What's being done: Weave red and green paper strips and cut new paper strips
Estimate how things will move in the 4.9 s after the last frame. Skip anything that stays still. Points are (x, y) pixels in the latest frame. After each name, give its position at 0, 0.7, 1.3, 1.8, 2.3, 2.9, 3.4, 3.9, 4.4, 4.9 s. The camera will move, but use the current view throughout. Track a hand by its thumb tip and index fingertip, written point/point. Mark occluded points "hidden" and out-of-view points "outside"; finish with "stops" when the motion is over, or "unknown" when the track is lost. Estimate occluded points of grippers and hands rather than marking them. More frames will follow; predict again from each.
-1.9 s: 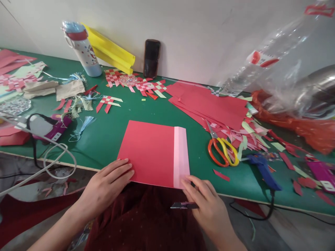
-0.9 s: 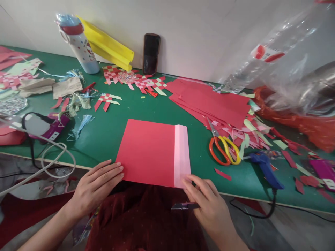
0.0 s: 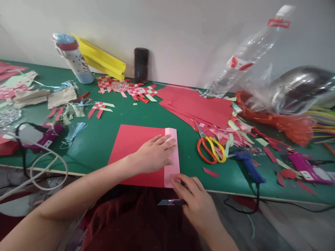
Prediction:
small purple craft knife: (173, 202) (210, 203) (184, 196) (179, 193) (194, 191) (194, 190) (194, 189) (194, 189) (193, 187) (193, 191)
left hand: (170, 162)/(175, 147) (176, 158)/(177, 139) (180, 163)/(181, 143) (180, 161)/(179, 138) (179, 162)/(178, 139) unknown
right hand: (187, 191)/(171, 180) (199, 201)/(193, 186) (189, 209)/(181, 196) (191, 210)/(181, 196) (201, 206)/(196, 192) (203, 205)/(197, 192) stops

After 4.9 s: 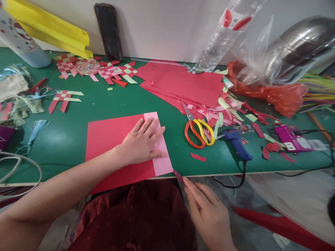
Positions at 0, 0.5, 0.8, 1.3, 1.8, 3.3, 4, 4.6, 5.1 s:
small purple craft knife: (181, 178) (179, 179) (180, 177) (181, 176) (181, 176) (180, 173) (180, 172) (178, 171) (178, 169)
left hand: (165, 154)/(163, 126) (165, 155)/(161, 126) (165, 155)/(161, 127) (165, 156)/(162, 127) (160, 165)/(160, 159) (155, 177)/(162, 161) (156, 176)/(163, 161) (155, 177)/(163, 160) (155, 177)/(160, 160)
right hand: (190, 189)/(184, 177) (189, 190)/(182, 179) (190, 190)/(183, 178) (191, 188)/(185, 177) (192, 188)/(185, 178) (188, 179)/(184, 172) (189, 180)/(183, 172) stops

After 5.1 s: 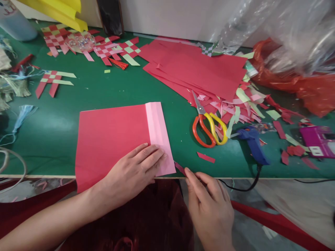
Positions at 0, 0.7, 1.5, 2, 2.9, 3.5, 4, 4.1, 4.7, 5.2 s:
small purple craft knife: (182, 170) (182, 174) (182, 171) (181, 170) (180, 168) (180, 167) (181, 165) (181, 165) (180, 163) (180, 160)
left hand: (155, 176)/(161, 158) (158, 170)/(165, 156) (158, 163)/(165, 146) (157, 163)/(164, 143) (159, 163)/(164, 145) (159, 162)/(164, 146) (159, 160)/(167, 148) (160, 161)/(167, 147) (159, 163)/(164, 142) (159, 163)/(164, 142)
right hand: (193, 181)/(186, 171) (194, 185)/(186, 175) (194, 184)/(185, 173) (192, 181)/(184, 171) (192, 179)/(184, 169) (191, 180)/(183, 169) (192, 179)/(185, 168) (192, 178)/(184, 167) (190, 174)/(184, 165) (189, 172)/(183, 161)

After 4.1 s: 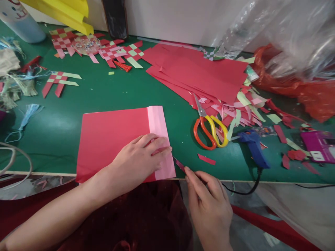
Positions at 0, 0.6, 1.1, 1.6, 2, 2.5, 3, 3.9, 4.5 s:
red paper sheet with folded pink edge: (125, 146) (124, 145) (124, 145) (125, 145) (125, 145) (125, 145) (124, 145) (124, 153) (119, 163)
small purple craft knife: (182, 167) (181, 164) (181, 161) (180, 159) (180, 156) (179, 154) (178, 153) (178, 157) (174, 164)
left hand: (161, 161)/(168, 149) (160, 163)/(166, 143) (160, 164)/(165, 143) (160, 164)/(166, 143) (160, 164)/(166, 142) (160, 164)/(165, 143) (159, 161)/(165, 142) (153, 154)/(163, 131) (151, 163)/(159, 138)
right hand: (192, 180)/(185, 169) (190, 176)/(185, 166) (189, 173)/(184, 163) (188, 168)/(183, 159) (188, 167)/(183, 157) (188, 164)/(182, 154) (188, 162)/(182, 153) (186, 167)/(181, 158) (183, 173)/(177, 164)

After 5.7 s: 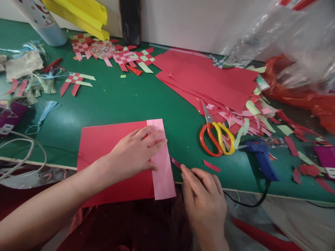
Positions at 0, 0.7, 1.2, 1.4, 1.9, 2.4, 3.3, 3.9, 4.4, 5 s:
red paper sheet with folded pink edge: (124, 161) (124, 161) (123, 162) (124, 161) (124, 161) (124, 161) (124, 162) (124, 161) (124, 162) (121, 171)
small purple craft knife: (178, 165) (178, 164) (177, 162) (177, 161) (176, 158) (175, 155) (176, 151) (175, 150) (174, 150) (173, 156)
left hand: (156, 166)/(164, 141) (157, 166)/(165, 141) (157, 167)/(164, 141) (157, 167)/(164, 139) (156, 167)/(161, 137) (157, 166)/(162, 137) (158, 167)/(162, 135) (157, 167)/(160, 134) (155, 151)/(160, 127) (152, 157)/(157, 132)
right hand: (187, 175)/(181, 165) (186, 174)/(181, 165) (187, 173)/(181, 163) (184, 170)/(180, 161) (184, 168)/(179, 159) (183, 165)/(178, 156) (183, 161)/(179, 152) (182, 159)/(178, 150) (182, 159)/(178, 151) (182, 166)/(176, 157)

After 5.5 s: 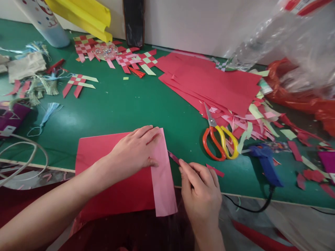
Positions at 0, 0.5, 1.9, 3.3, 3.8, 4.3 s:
small purple craft knife: (175, 159) (175, 157) (173, 151) (172, 145) (173, 143) (171, 141)
right hand: (184, 168)/(179, 160) (182, 167)/(178, 159) (181, 159)/(177, 151) (181, 153)/(176, 146) (181, 152)/(176, 144) (179, 150)/(174, 142)

